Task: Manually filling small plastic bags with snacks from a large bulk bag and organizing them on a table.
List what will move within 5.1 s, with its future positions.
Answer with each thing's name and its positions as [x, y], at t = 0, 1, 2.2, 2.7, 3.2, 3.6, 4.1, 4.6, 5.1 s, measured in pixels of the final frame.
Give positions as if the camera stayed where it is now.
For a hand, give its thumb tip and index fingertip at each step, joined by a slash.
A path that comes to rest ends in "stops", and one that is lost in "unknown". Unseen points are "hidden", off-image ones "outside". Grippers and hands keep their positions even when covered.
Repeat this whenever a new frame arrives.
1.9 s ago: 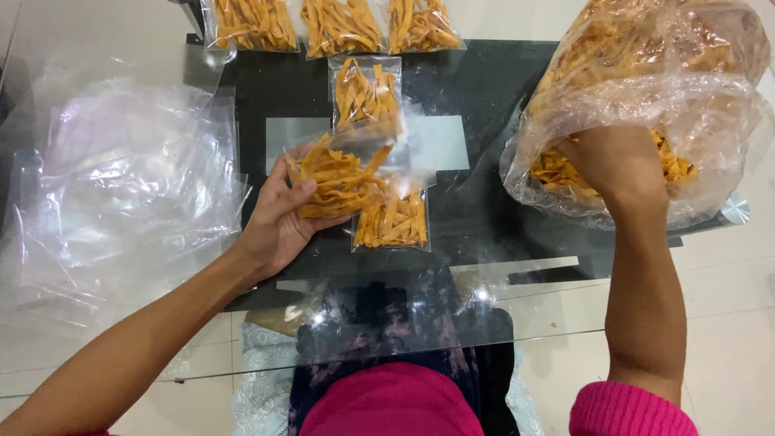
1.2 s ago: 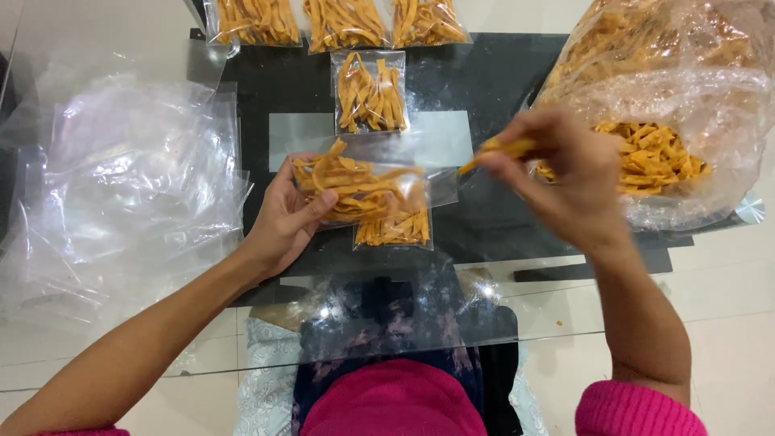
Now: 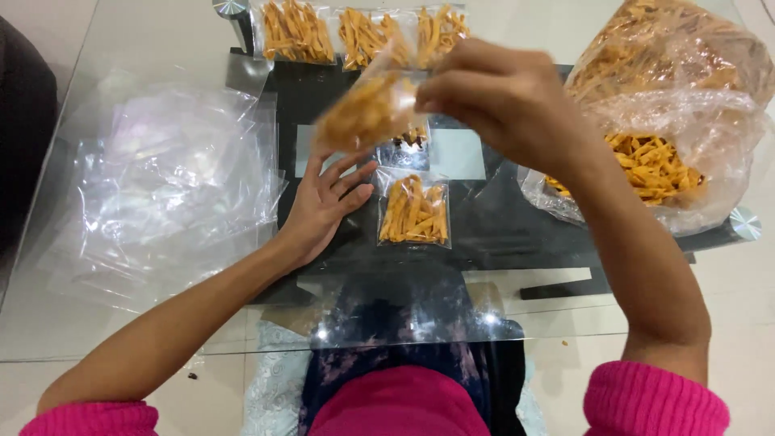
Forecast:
small clear bag of snack strips: [367, 109] [384, 177] [376, 200] [392, 220] [394, 224] [394, 219] [391, 219] [387, 217] [405, 211]
left hand: [364, 191]/[346, 149] [384, 217]/[367, 197] [386, 217]/[380, 165] [391, 211]/[379, 176] [390, 216]/[386, 182] [368, 184]/[375, 173] [364, 183]/[359, 174] [343, 170]/[335, 153] [377, 194]/[375, 166]
right hand: [423, 107]/[421, 100] [445, 124]/[444, 98] [394, 219]/[390, 160] [394, 202]/[392, 150] [400, 189]/[397, 183] [412, 165]/[405, 165] [408, 173]/[405, 157] [412, 166]/[410, 167] [426, 163]/[420, 155]

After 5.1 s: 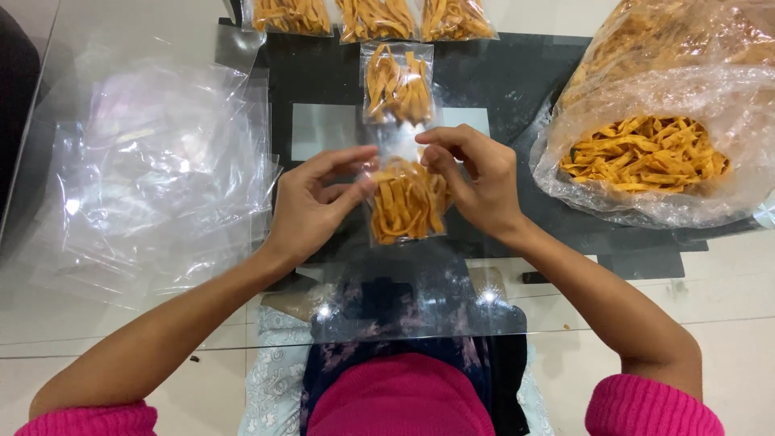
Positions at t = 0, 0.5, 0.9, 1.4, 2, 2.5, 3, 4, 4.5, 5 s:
small clear bag of snack strips: [406, 200] [403, 206] [413, 206] [417, 220] [398, 197] [399, 203] [408, 177] [406, 191] [402, 173] [410, 194]
left hand: [376, 181]/[374, 149] [375, 175]/[370, 148] [375, 177]/[376, 161] [398, 225]/[376, 200] [391, 212]/[363, 185] [396, 223]/[377, 162] [365, 179]/[373, 143] [367, 196]/[387, 158] [403, 234]/[391, 210] [398, 224]/[383, 213]
right hand: [430, 147]/[423, 138] [432, 147]/[420, 138] [433, 151]/[425, 141] [429, 169]/[420, 163] [401, 208]/[421, 116] [404, 218]/[415, 117] [412, 182]/[433, 95] [413, 190]/[434, 101] [413, 175]/[442, 96] [423, 188]/[419, 134]

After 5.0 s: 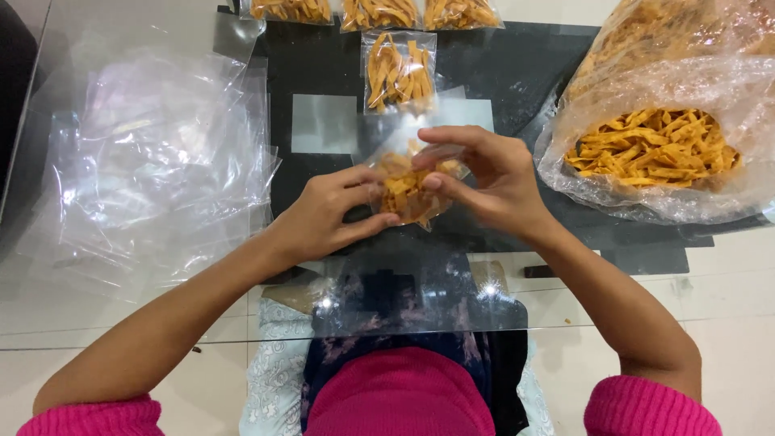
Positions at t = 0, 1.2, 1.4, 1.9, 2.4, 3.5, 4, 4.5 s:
small clear bag of snack strips: [409, 188] [399, 169] [402, 173] [328, 109] [340, 127] [336, 128] [336, 128] [344, 134]
small clear bag of snack strips: [399, 126] [399, 126] [399, 126] [399, 126] [428, 148] [391, 182] [401, 179] [423, 132]
left hand: [397, 219]/[382, 207] [379, 189]/[363, 142] [385, 186]/[368, 149] [310, 104]/[273, 66] [323, 118]/[311, 98] [356, 181]/[376, 154] [380, 196]/[387, 165] [356, 167]/[357, 124]
right hand: [422, 182]/[418, 126] [405, 203]/[408, 146] [404, 187]/[411, 155] [425, 143]/[439, 99] [417, 165]/[422, 149] [395, 196]/[389, 155] [404, 197]/[417, 107] [439, 117]/[451, 90]

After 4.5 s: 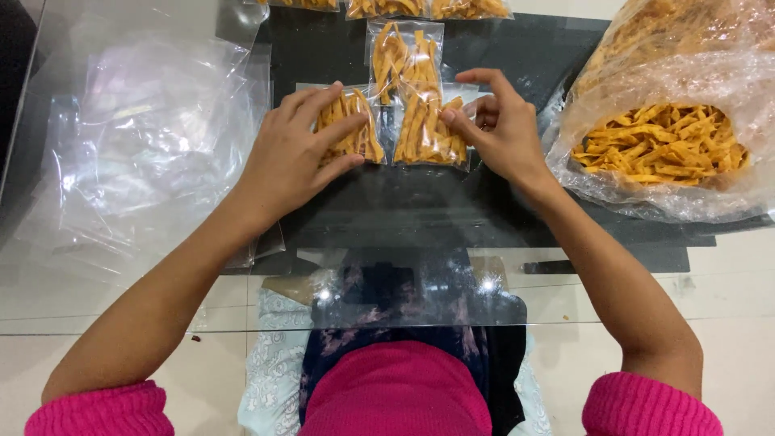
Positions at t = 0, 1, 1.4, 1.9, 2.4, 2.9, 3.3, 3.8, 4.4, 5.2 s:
clear plastic pouch: hidden hidden [237, 68] [399, 150] [407, 163] [367, 198] [364, 200] [372, 196] [375, 192] [416, 179]
left hand: [360, 160]/[362, 116] [253, 81]/[219, 20] [218, 63]/[224, 56] [360, 179]/[335, 194] [380, 236]/[398, 130] [377, 170]/[371, 158] [369, 157]/[365, 150] [395, 195]/[398, 127] [406, 216]/[399, 134] [391, 186]/[398, 133]
right hand: [446, 111]/[459, 84] [454, 118]/[450, 81] [459, 120]/[454, 86] [474, 121]/[465, 71] [458, 126]/[491, 59] [446, 137]/[460, 82] [438, 163]/[430, 151] [425, 164]/[415, 161] [416, 189]/[397, 160] [459, 198]/[453, 119]

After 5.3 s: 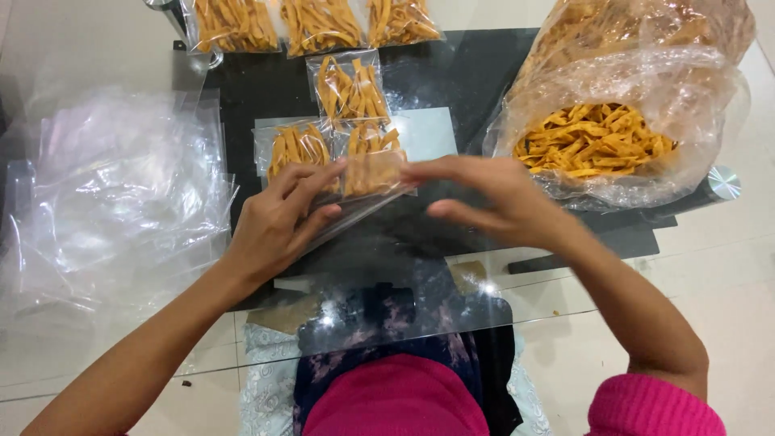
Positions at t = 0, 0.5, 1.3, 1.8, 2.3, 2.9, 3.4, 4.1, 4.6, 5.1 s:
clear plastic pouch: [357, 197] [361, 209] [357, 217] [360, 220] [362, 217] [365, 215] [363, 217] [350, 207] [348, 207] [356, 207]
orange snack strip: hidden hidden hidden hidden hidden [557, 148] [406, 207] [391, 183] hidden hidden
left hand: [336, 206]/[343, 162] [342, 220]/[351, 171] [338, 223]/[351, 174] [342, 227]/[355, 176] [344, 223]/[356, 173] [345, 222]/[356, 172] [345, 225]/[357, 175] [327, 207]/[339, 158] [325, 210]/[334, 159] [335, 213]/[342, 163]
right hand: [431, 207]/[404, 172] [532, 127]/[543, 160] [423, 198]/[423, 177] [552, 135]/[561, 128] [544, 130]/[548, 119] [556, 174]/[555, 179] [454, 216]/[445, 210] [433, 202]/[420, 162] [435, 170]/[422, 157] [562, 134]/[566, 115]

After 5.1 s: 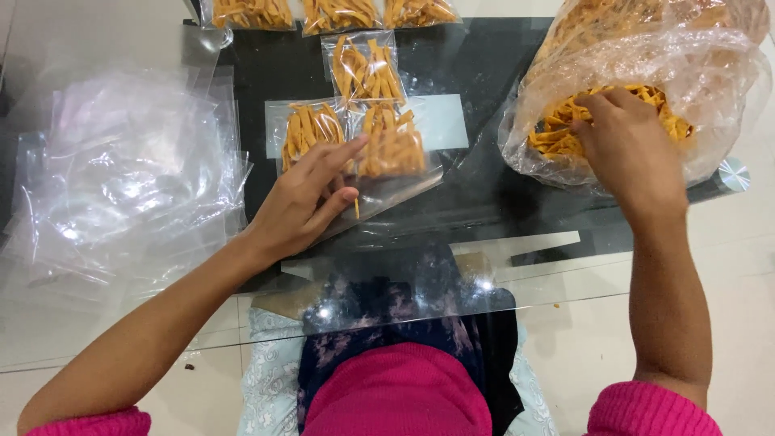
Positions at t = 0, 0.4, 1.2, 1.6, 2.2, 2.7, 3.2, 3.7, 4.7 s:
orange snack strip: hidden hidden hidden hidden hidden [407, 156] [351, 198] stops
right hand: [578, 119]/[583, 101] [556, 112]/[561, 111] [459, 171]/[441, 150] [568, 139]/[575, 125] [580, 119]/[585, 108] [444, 170]/[437, 145] [604, 124]/[599, 107] [608, 125]/[610, 121] [598, 133]/[597, 136]

